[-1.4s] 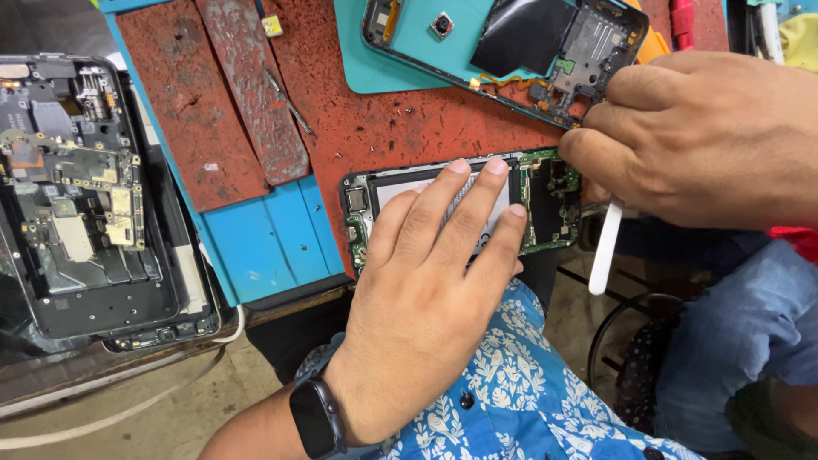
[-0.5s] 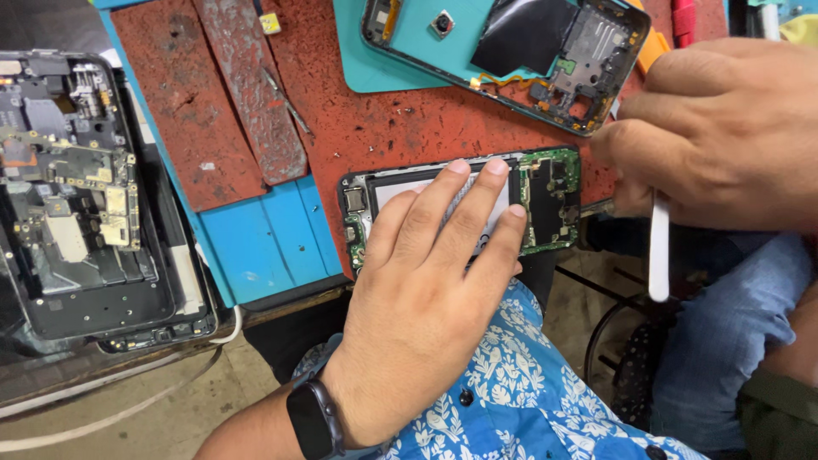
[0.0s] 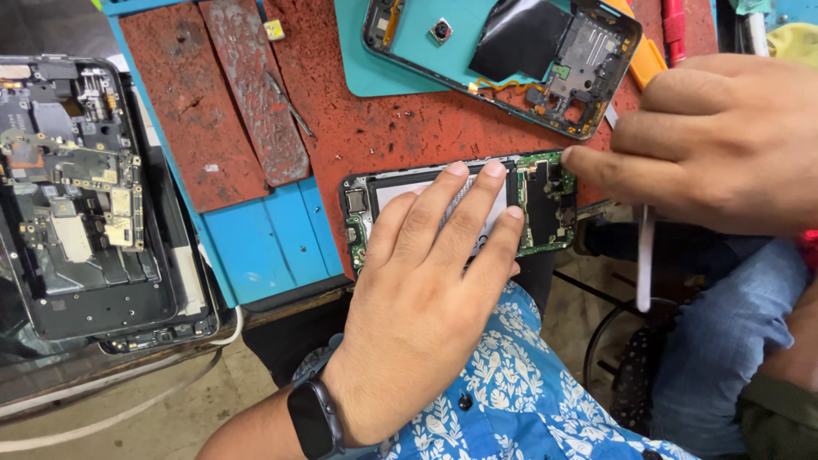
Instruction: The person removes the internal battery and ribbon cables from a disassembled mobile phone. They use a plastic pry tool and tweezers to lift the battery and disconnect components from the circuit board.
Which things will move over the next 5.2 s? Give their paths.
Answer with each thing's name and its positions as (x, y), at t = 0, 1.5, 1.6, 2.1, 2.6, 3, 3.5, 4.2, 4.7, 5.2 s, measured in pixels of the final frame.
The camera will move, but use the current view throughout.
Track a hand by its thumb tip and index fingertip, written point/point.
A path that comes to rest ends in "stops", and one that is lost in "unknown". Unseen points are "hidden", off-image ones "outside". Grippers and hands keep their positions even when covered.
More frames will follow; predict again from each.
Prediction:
flat metal tweezers: (647, 224) (597, 222) (598, 219) (613, 212) (620, 209) (623, 210) (629, 210) (649, 222) (622, 235) (597, 218)
left hand: (506, 273)/(508, 208) (508, 273)/(508, 211) (506, 271)/(508, 210) (499, 266)/(503, 211) (495, 264)/(503, 212) (492, 265)/(502, 212) (490, 267)/(504, 213) (500, 271)/(504, 209) stops
right hand: (645, 189)/(577, 158) (606, 183)/(599, 151) (594, 191)/(601, 156) (598, 197)/(594, 158) (613, 192)/(590, 162) (619, 193)/(597, 165) (618, 196)/(605, 165) (633, 195)/(579, 160) (619, 191)/(567, 148) (600, 189)/(584, 149)

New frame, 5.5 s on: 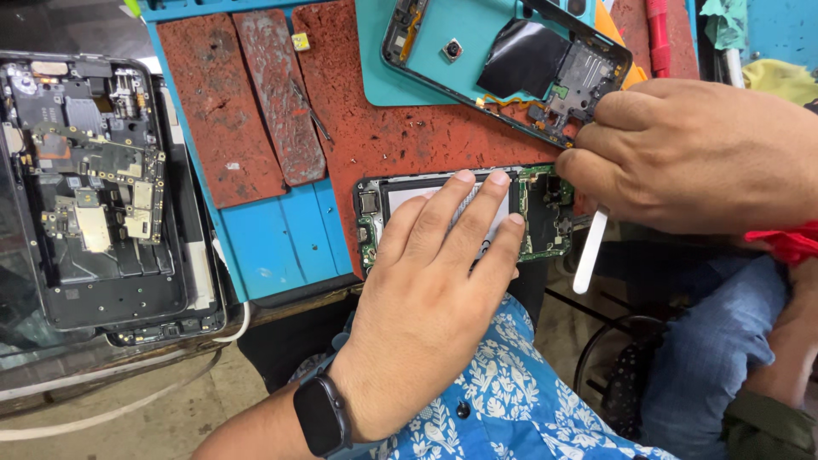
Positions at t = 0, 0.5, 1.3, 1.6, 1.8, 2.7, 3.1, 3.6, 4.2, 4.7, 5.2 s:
opened phone with white battery and green circuit board: (465, 217) (465, 217) (465, 217) (465, 217) (465, 217) (500, 234) (542, 276) (501, 305) (518, 285) (529, 273) (522, 305)
flat metal tweezers: (599, 221) (604, 218) (723, 218) (772, 254) (797, 280) (602, 255) (648, 258) (622, 232) (641, 298) (625, 258) (633, 251)
left hand: (507, 276)/(510, 216) (505, 272)/(509, 216) (509, 275)/(512, 215) (513, 280)/(514, 219) (514, 287)/(520, 225) (479, 312)/(473, 213) (525, 438)/(452, 277) (440, 277)/(547, 279) (582, 370)/(517, 213) (610, 375)/(454, 161) (443, 307)/(551, 264)
right hand: (602, 194)/(597, 168) (610, 193)/(590, 167) (702, 204)/(683, 162) (706, 207)/(720, 188) (730, 241)/(723, 226) (581, 242)/(544, 272) (615, 248)/(576, 255) (574, 239)/(543, 223) (583, 314)/(569, 288) (546, 297)/(543, 280) (555, 273)/(557, 251)

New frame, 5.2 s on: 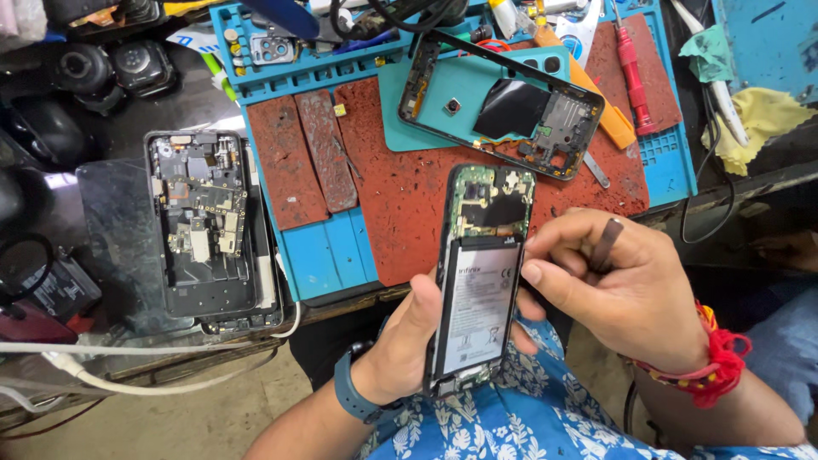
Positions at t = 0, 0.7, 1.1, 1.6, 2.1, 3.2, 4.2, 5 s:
opened phone with white battery and green circuit board: (481, 285) (494, 297) (502, 303) (481, 274) (466, 244) (467, 239) (461, 239) (460, 250)
flat metal tweezers: (601, 253) (591, 255) (597, 254) (613, 243) (660, 285) (608, 388) (546, 410) (542, 423)
left hand: (412, 278)/(525, 263) (455, 334)/(525, 271) (466, 342)/(533, 268) (410, 254)/(534, 252) (386, 225)/(495, 190) (399, 235)/(500, 195) (402, 242)/(484, 195) (400, 244)/(496, 208)
right hand: (535, 274)/(534, 255) (535, 269)/(542, 250) (545, 278)/(555, 265) (569, 270)/(564, 243) (664, 293)/(603, 276) (536, 373)/(538, 351) (514, 382)/(508, 362) (501, 386)/(509, 381)

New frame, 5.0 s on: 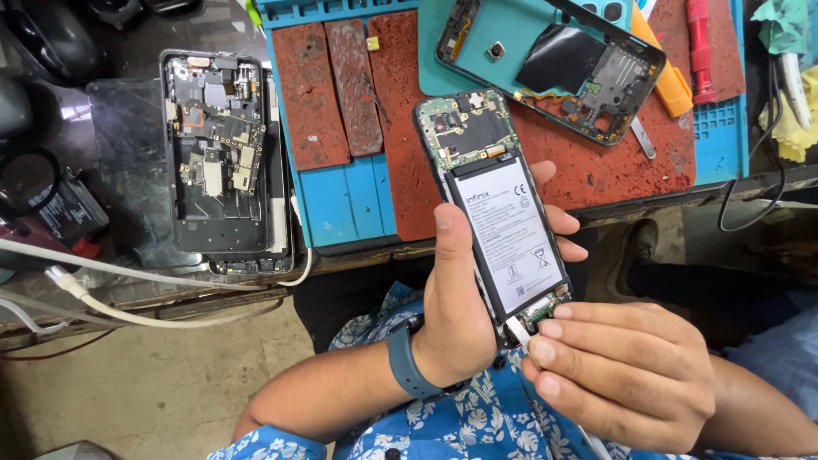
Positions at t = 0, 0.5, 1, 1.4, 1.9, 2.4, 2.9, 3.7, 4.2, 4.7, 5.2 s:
opened phone with white battery and green circuit board: (496, 222) (493, 229) (520, 237) (496, 237) (488, 241) (481, 226) (485, 226) (443, 216) stops
flat metal tweezers: (571, 415) (576, 414) (654, 393) (571, 427) (588, 419) (659, 434) (741, 315) (690, 324) (682, 304) (654, 374) (648, 383)
left hand: (434, 208)/(540, 179) (429, 219)/(532, 174) (458, 240)/(568, 193) (435, 238)/(537, 190) (421, 238)/(522, 180) (405, 232)/(525, 180) (409, 233)/(526, 161) (483, 278)/(391, 151) (494, 289)/(400, 148) (504, 283)/(406, 144) (502, 289)/(401, 148)
right hand: (526, 371)/(540, 368) (531, 373)/(550, 372) (583, 390)/(571, 362) (531, 389)/(549, 394) (539, 384)/(560, 393) (598, 427)/(629, 412) (663, 322)/(692, 303) (596, 306)/(627, 290) (579, 300)/(594, 281) (576, 324)/(572, 311) (576, 329)/(564, 312)

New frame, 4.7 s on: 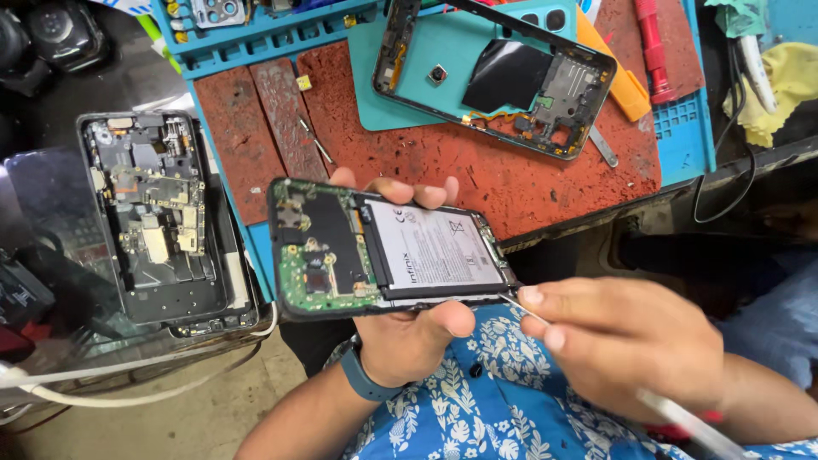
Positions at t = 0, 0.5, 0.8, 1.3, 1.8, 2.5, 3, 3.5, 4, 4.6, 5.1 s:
opened phone with white battery and green circuit board: (396, 250) (394, 256) (395, 254) (392, 256) (391, 267) stops
flat metal tweezers: (633, 388) (627, 398) (657, 287) (667, 287) (630, 403) (631, 390) (619, 394) (601, 402) (641, 366) (592, 395) (584, 394)
left hand: (462, 330)/(349, 176) (460, 338)/(344, 181) (464, 338)/(351, 183) (464, 335)/(346, 190) (463, 331)/(339, 204) (468, 334)/(341, 204) (463, 333)/(341, 210) (462, 333)/(338, 218) (465, 336)/(336, 209) (471, 321)/(333, 209) (472, 320)/(328, 207)
right hand: (552, 338)/(545, 329) (552, 344)/(537, 331) (549, 311)/(559, 300) (547, 308)/(559, 302) (532, 326)/(543, 326) (528, 321)/(546, 322) (515, 318)/(531, 316) (509, 315)/(533, 316) (526, 318)/(542, 311) (504, 313)/(518, 309) (493, 296)/(515, 306)

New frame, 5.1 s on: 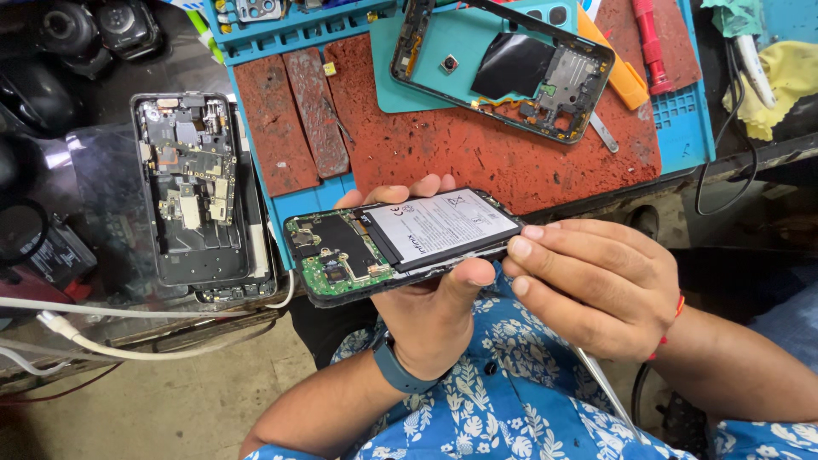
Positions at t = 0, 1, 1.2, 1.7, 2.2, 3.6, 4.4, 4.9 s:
opened phone with white battery and green circuit board: (409, 241) (402, 240) (402, 242) (403, 243) (418, 253) (412, 247) (431, 250) (373, 225)
flat metal tweezers: (583, 355) (570, 346) (565, 344) (559, 349) (617, 357) (564, 362) (662, 373) (722, 374)
left hand: (480, 279)/(359, 188) (470, 281)/(354, 187) (473, 282)/(355, 187) (480, 267)/(356, 191) (496, 285)/(377, 186) (482, 293)/(362, 194) (510, 309)/(397, 182) (405, 249)/(345, 150)
right hand: (502, 272)/(519, 274) (510, 286)/(512, 284) (515, 284)/(507, 284) (518, 283)/(503, 285) (524, 300)/(535, 302) (516, 296)/(503, 291) (547, 324)/(581, 318) (648, 344)/(700, 306)

